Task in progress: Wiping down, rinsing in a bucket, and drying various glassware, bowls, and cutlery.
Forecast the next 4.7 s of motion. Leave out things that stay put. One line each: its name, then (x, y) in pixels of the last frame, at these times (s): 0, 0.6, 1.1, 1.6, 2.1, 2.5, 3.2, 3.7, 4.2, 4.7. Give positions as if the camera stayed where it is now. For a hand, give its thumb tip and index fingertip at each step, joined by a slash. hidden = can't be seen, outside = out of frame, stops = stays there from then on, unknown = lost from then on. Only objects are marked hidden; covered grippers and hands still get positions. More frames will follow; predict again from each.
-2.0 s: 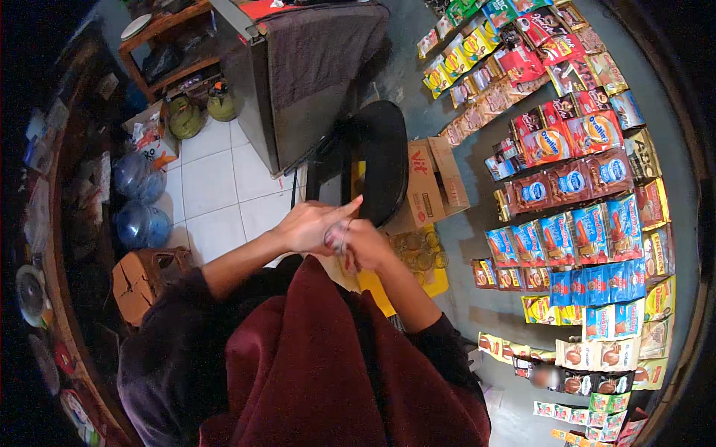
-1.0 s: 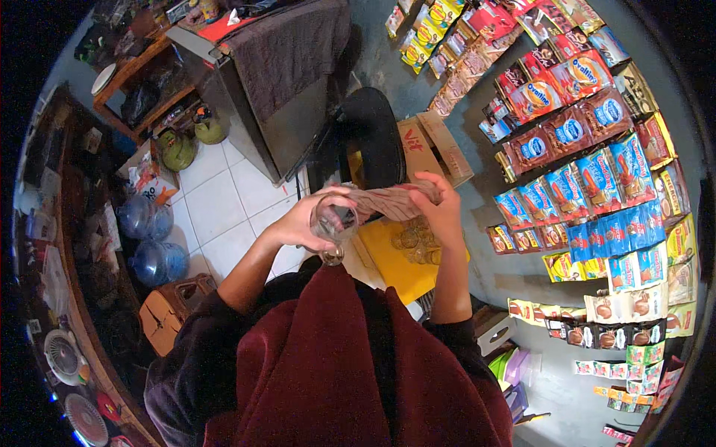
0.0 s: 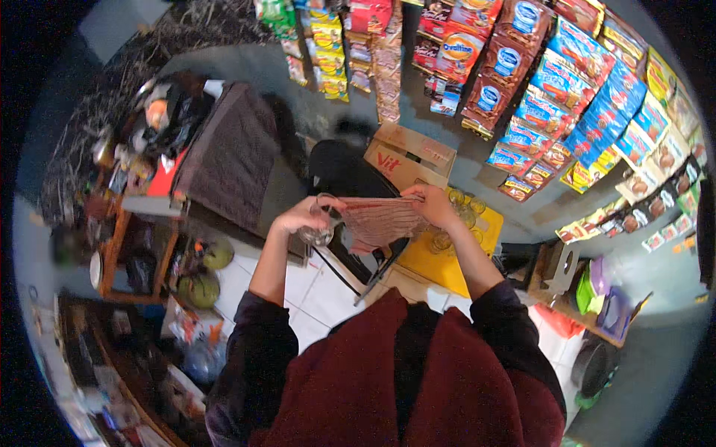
clear glass mug: (320, 220) (367, 188) (462, 270) (461, 261) (475, 263) (479, 258) hidden hidden hidden hidden
red and white striped cloth: (378, 220) (389, 186) (379, 181) (379, 181) (379, 181) (379, 181) hidden hidden hidden hidden
left hand: (328, 226)/(346, 207) (377, 192)/(364, 167) (460, 284)/(460, 263) (459, 274)/(450, 265) (462, 273)/(452, 263) (470, 280)/(467, 275) (580, 370)/(578, 369) (621, 376)/(618, 376) (607, 432)/(604, 433) (604, 445)/(602, 446)
right hand: (412, 205)/(404, 193) (401, 204)/(409, 195) (461, 283)/(458, 289) (455, 272)/(455, 275) (453, 272)/(462, 272) (485, 342)/(489, 341) (565, 404)/(565, 403) (596, 411)/(593, 413) outside outside

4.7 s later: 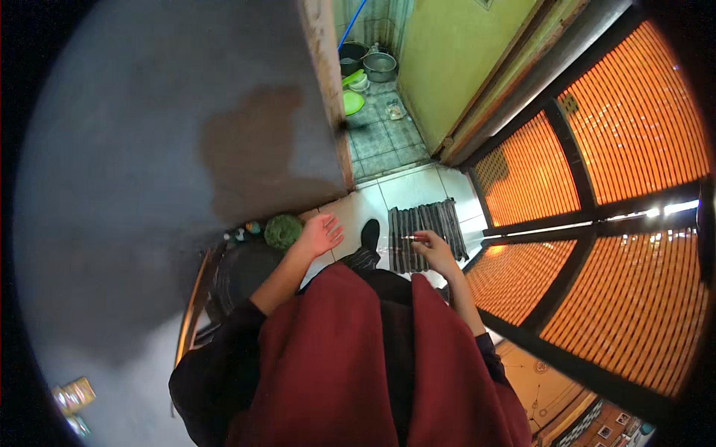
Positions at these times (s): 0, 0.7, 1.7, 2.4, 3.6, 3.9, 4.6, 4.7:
purple plastic water dipper: hidden (278, 60) (278, 60) (274, 62) (290, 47) (308, 41) (343, 80) (344, 83)
right hand: (413, 244)/(416, 233) (461, 141)/(458, 136) (365, 54)/(364, 54) (301, 63)/(301, 64) (296, 42)/(300, 43) (321, 36)/(326, 37) (353, 81)/(357, 82) (354, 85)/(358, 85)

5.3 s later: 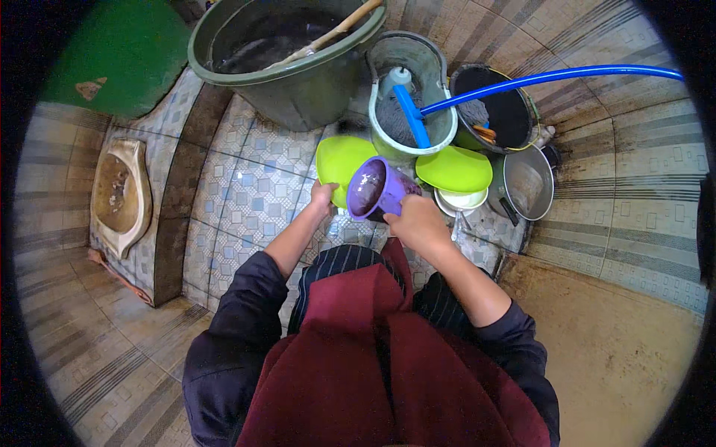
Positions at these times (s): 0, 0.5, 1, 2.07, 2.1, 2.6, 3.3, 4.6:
purple plastic water dipper: (378, 190) (382, 182) (363, 190) (396, 197) (396, 197) (383, 189) (390, 189) (356, 171)
lime green square plate: (345, 169) (336, 172) (344, 168) (344, 175) (342, 176) (341, 174) (344, 177) (330, 160)
left hand: (333, 182)/(331, 175) (323, 176)/(315, 175) (346, 181)/(336, 161) (316, 196)/(305, 195) (313, 196)/(306, 198) (367, 179)/(367, 159) (366, 185)/(371, 163) (326, 178)/(321, 175)
right hand: (389, 219)/(405, 218) (397, 207)/(408, 210) (366, 214)/(379, 215) (412, 222)/(419, 227) (413, 222)/(421, 228) (392, 211)/(404, 217) (391, 211)/(405, 216) (355, 226)/(366, 220)

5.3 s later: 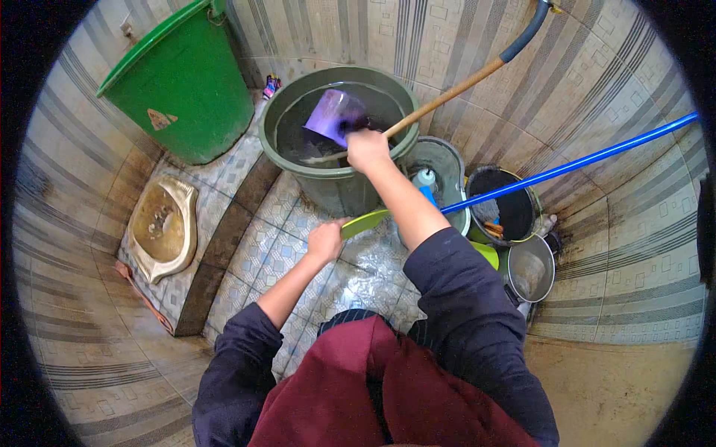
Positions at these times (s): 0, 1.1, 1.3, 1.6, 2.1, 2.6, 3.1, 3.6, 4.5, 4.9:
purple plastic water dipper: (337, 117) (592, 247) (600, 264) (596, 256) (615, 249) (597, 263) (529, 172) (352, 106) (509, 177) (537, 277)
lime green square plate: (365, 223) (563, 270) (566, 262) (565, 267) (577, 256) (566, 259) (402, 242) (249, 289) (259, 288) (259, 288)
lime green square plate: (486, 256) (486, 256) (486, 256) (486, 256) (486, 256) (486, 256) (486, 256) (486, 256) (460, 256) (464, 264)
left hand: (338, 233)/(346, 223) (536, 255)/(545, 253) (534, 253)/(548, 249) (536, 260)/(547, 257) (544, 227)/(546, 225) (543, 226)/(542, 220) (326, 220)/(329, 211) (243, 308)/(242, 307) (439, 257)/(430, 260) (451, 274)/(450, 275)
right hand: (354, 146)/(356, 143) (590, 301)/(594, 291) (592, 316)/(598, 307) (588, 310)/(594, 302) (596, 298)/(603, 290) (584, 295)/(584, 292) (564, 228)/(556, 215) (368, 148)/(372, 141) (575, 233)/(554, 235) (564, 324)/(552, 322)

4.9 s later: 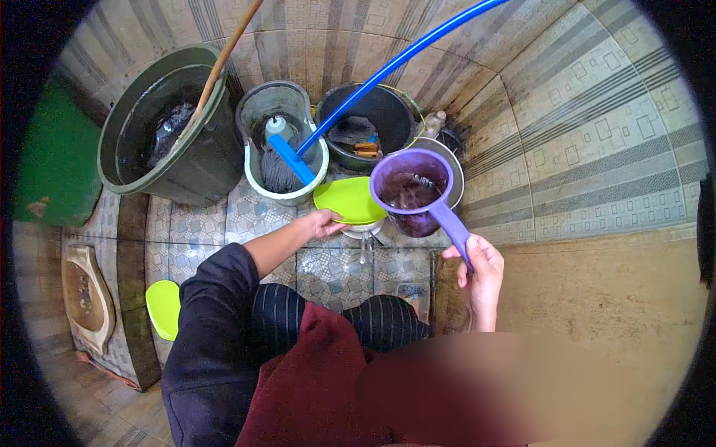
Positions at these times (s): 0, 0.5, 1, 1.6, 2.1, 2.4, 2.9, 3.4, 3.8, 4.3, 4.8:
purple plastic water dipper: (413, 190) (450, 202) (508, 160) (506, 141) (500, 157) (505, 164) (530, 129) (504, 119) (512, 122) (302, 59) (148, 109)
lime green square plate: (348, 200) (385, 220) (416, 131) (440, 155) (414, 127) (423, 142) (449, 125) (433, 150) (395, 147) (211, 212) (167, 316)
left hand: (340, 215)/(343, 215) (377, 217)/(385, 204) (406, 121)/(406, 115) (437, 173)/(461, 170) (421, 160)/(438, 152) (422, 168)/(443, 162) (431, 131)/(438, 124) (414, 119)/(416, 122) (393, 117)/(392, 116) (180, 232)/(180, 216) (168, 335)/(172, 333)
right hand: (475, 237)/(458, 238) (492, 258)/(484, 255) (538, 212)/(530, 209) (520, 184)/(515, 184) (514, 206)/(510, 205) (511, 210)/(510, 209) (540, 182)/(534, 180) (479, 178)/(484, 171) (491, 192)/(496, 186) (366, 161)/(351, 134) (173, 130)/(178, 129)

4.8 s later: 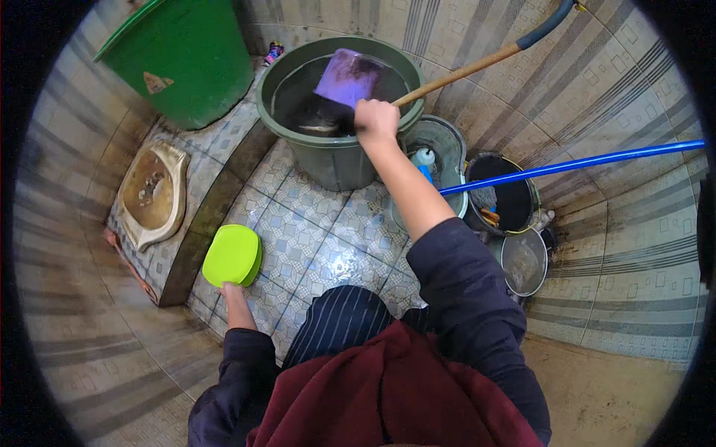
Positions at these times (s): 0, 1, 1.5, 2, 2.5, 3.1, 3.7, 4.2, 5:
purple plastic water dipper: (348, 78) (535, 170) (516, 283) (518, 293) (523, 285) (535, 277) (539, 274) (548, 277) (521, 226)
metal spoon: (459, 256) (464, 264) (471, 260) (477, 257) (482, 252) (489, 246) (494, 249) (499, 251) (244, 228)
left hand: (218, 271)/(222, 270) (468, 258)/(464, 257) (456, 258)/(455, 256) (476, 261)/(481, 258) (491, 257)/(487, 254) (496, 248)/(492, 253) (494, 233)/(494, 254) (502, 263)/(503, 259) (252, 239)/(247, 228)
right hand: (363, 113)/(366, 115) (560, 226)/(550, 236) (518, 318)/(516, 322) (513, 321)/(516, 327) (513, 316)/(518, 323) (520, 311)/(526, 314) (521, 305)/(527, 308) (533, 312)/(538, 315) (531, 289)/(529, 289)

